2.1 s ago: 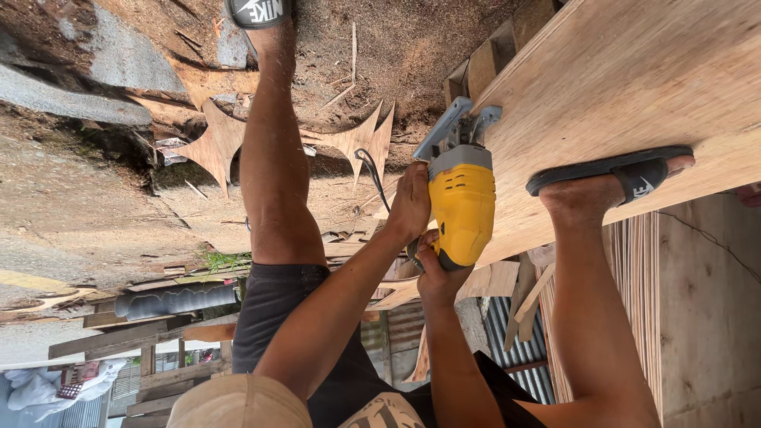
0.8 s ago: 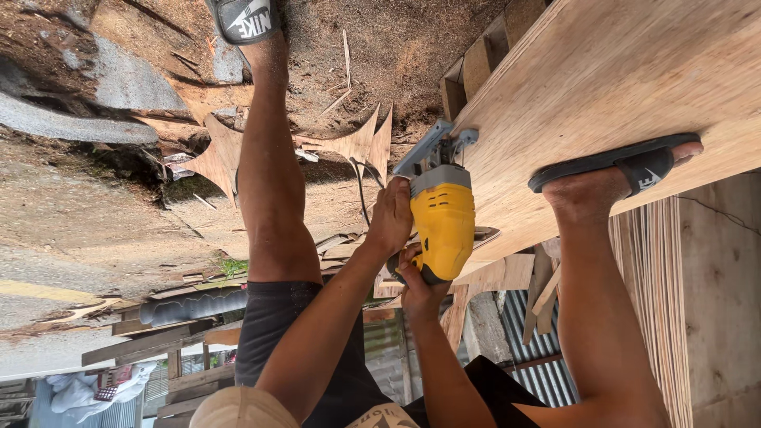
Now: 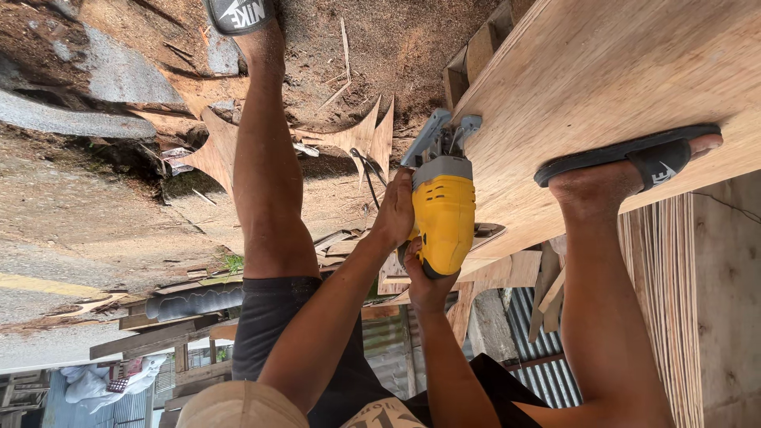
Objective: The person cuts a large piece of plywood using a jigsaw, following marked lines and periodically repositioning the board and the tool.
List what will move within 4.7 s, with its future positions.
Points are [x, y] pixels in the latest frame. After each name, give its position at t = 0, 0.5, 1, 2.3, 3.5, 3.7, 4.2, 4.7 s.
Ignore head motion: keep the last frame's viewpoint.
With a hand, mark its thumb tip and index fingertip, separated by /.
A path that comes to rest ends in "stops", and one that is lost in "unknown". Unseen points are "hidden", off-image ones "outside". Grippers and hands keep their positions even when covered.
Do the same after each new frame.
yellow jigsaw: [442, 206] [423, 217] [432, 207] [420, 228] [442, 207] [447, 202] [458, 197] [458, 192]
left hand: [404, 176]/[414, 170] [389, 188]/[405, 192] [399, 186]/[405, 185] [394, 209]/[399, 210] [411, 187]/[418, 185] [416, 183]/[422, 182] [424, 178]/[427, 174] [417, 164]/[429, 171]
right hand: [409, 256]/[419, 242] [389, 263]/[399, 250] [392, 259]/[404, 249] [380, 273]/[394, 258] [404, 259]/[416, 246] [406, 256]/[417, 245] [416, 254]/[429, 240] [421, 254]/[436, 235]

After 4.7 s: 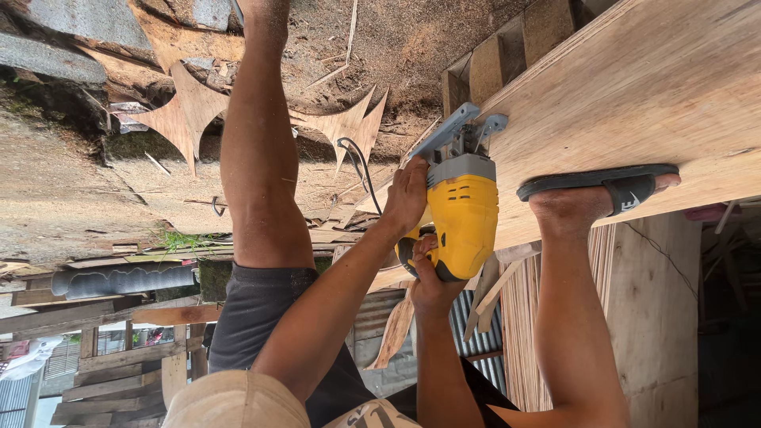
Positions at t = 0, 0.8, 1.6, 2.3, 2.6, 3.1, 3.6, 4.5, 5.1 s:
yellow jigsaw: [460, 200] [469, 196] [458, 203] [445, 210] [451, 203] [457, 198] [466, 189] [481, 177] [498, 170]
left hand: [421, 166]/[428, 174] [429, 150]/[432, 150] [421, 160]/[424, 164] [410, 184]/[412, 170] [417, 170]/[418, 162] [423, 152]/[425, 155] [432, 140]/[436, 150] [447, 127]/[449, 138] [462, 112]/[463, 130]
right hand: [418, 258]/[437, 241] [427, 253]/[448, 237] [421, 259]/[438, 245] [410, 262]/[428, 249] [417, 257]/[432, 243] [421, 253]/[434, 239] [428, 248]/[445, 232] [443, 243]/[463, 226] [461, 237]/[479, 219]

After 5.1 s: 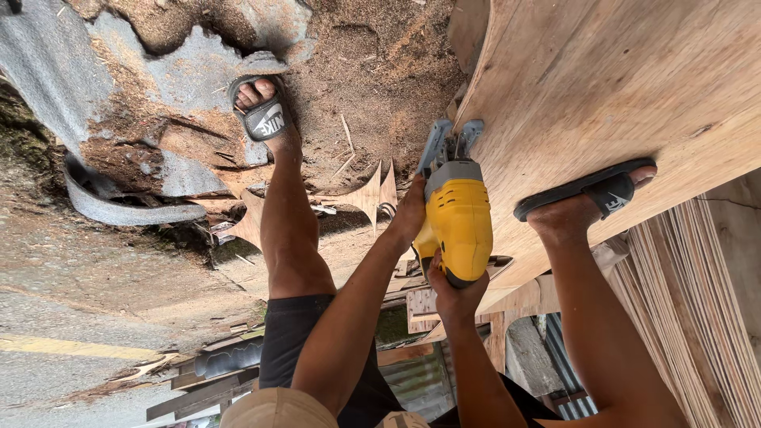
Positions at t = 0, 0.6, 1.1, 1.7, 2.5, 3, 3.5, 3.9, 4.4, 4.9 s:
yellow jigsaw: [455, 210] [465, 197] [474, 186] [481, 174] [490, 159] [491, 153] [499, 138] [517, 119] [533, 98] [539, 78]
left hand: [417, 176]/[433, 183] [423, 166]/[441, 171] [429, 156]/[446, 157] [434, 143]/[452, 145] [430, 185]/[427, 170] [445, 182]/[440, 170] [450, 171]/[445, 148] [457, 157]/[451, 134] [468, 143]/[463, 119] [478, 128]/[466, 102]
right hand: [432, 270]/[441, 253] [438, 261]/[451, 240] [443, 254]/[456, 233] [451, 244]/[464, 223] [458, 236]/[473, 216] [460, 233]/[473, 211] [468, 223]/[487, 196] [481, 206]/[503, 177] [504, 198]/[521, 165] [518, 179]/[536, 150]

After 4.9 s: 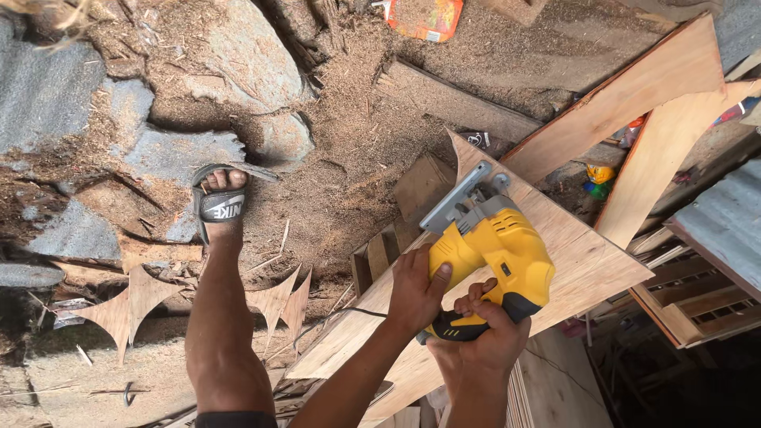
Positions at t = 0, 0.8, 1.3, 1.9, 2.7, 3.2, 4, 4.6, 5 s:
yellow jigsaw: [490, 246] [506, 220] [416, 295] outside [217, 402] [218, 418] [219, 413] [197, 396] [209, 393]
left hand: [447, 265]/[434, 245] [461, 233]/[449, 221] outside [46, 323]/[62, 305] outside outside [90, 408]/[74, 384] [402, 348]/[436, 338] [376, 347]/[424, 329]
right hand: [479, 304]/[489, 287] [496, 266]/[503, 245] [401, 367]/[412, 344] outside [195, 425]/[202, 408] outside outside outside/[169, 413] [196, 417]/[186, 406]

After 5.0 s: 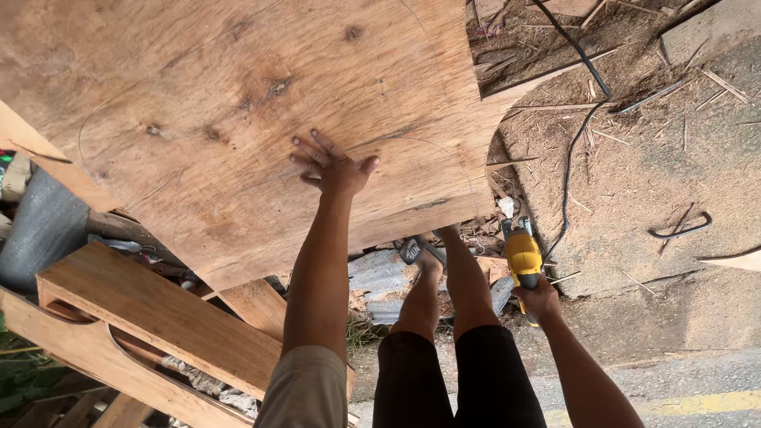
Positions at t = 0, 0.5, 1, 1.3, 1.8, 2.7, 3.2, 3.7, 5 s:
yellow jigsaw: [522, 258] [496, 266] [494, 298] [494, 291] [508, 294] hidden hidden [517, 347] [534, 351]
large plywood sheet with curved cutouts: [274, 89] [274, 89] [296, 96] [298, 96] [280, 128] [302, 325] [350, 271] [354, 159] [390, 252]
left hand: [379, 156]/[312, 130] [378, 156]/[312, 132] [322, 256]/[305, 280] [304, 256]/[326, 244] [240, 298]/[234, 283] outside [383, 425]/[387, 396] [372, 281]/[381, 270] [408, 375]/[410, 353]
right hand: [510, 289]/[520, 282] [487, 297]/[498, 288] [479, 319]/[488, 314] [482, 315]/[491, 312] [495, 315]/[504, 303] [530, 300]/[543, 282] [509, 328]/[517, 311] [513, 377]/[524, 364] [520, 369]/[525, 351]

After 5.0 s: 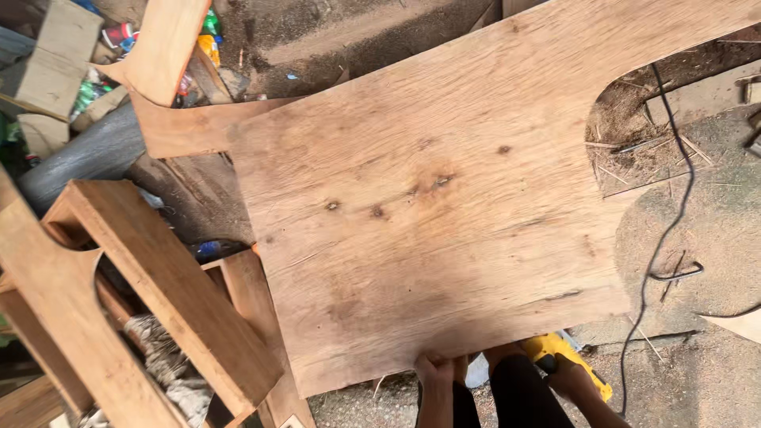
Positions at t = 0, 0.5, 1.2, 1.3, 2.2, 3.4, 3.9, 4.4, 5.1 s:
yellow jigsaw: [555, 354] [551, 355] [562, 337] [575, 342] [605, 350] [646, 349] [611, 322] [594, 310] [605, 320]
large plywood sheet with curved cutouts: [442, 190] [436, 179] [426, 185] [430, 183] [412, 233] [412, 233] [412, 233] [446, 249] [463, 261]
left hand: [423, 353]/[425, 336] [415, 300]/[427, 298] [412, 300]/[426, 302] [414, 301]/[429, 306] [488, 324]/[478, 316] [462, 373]/[462, 368] [484, 313]/[479, 322] [495, 280]/[505, 276] [502, 280]/[506, 286]
right hand: [541, 373]/[545, 358] [548, 389]/[559, 379] [563, 373]/[571, 370] [574, 374]/[579, 370] [613, 392]/[619, 383] [668, 381]/[670, 371] [620, 347]/[620, 339] [599, 344]/[600, 337] [617, 358]/[616, 350]

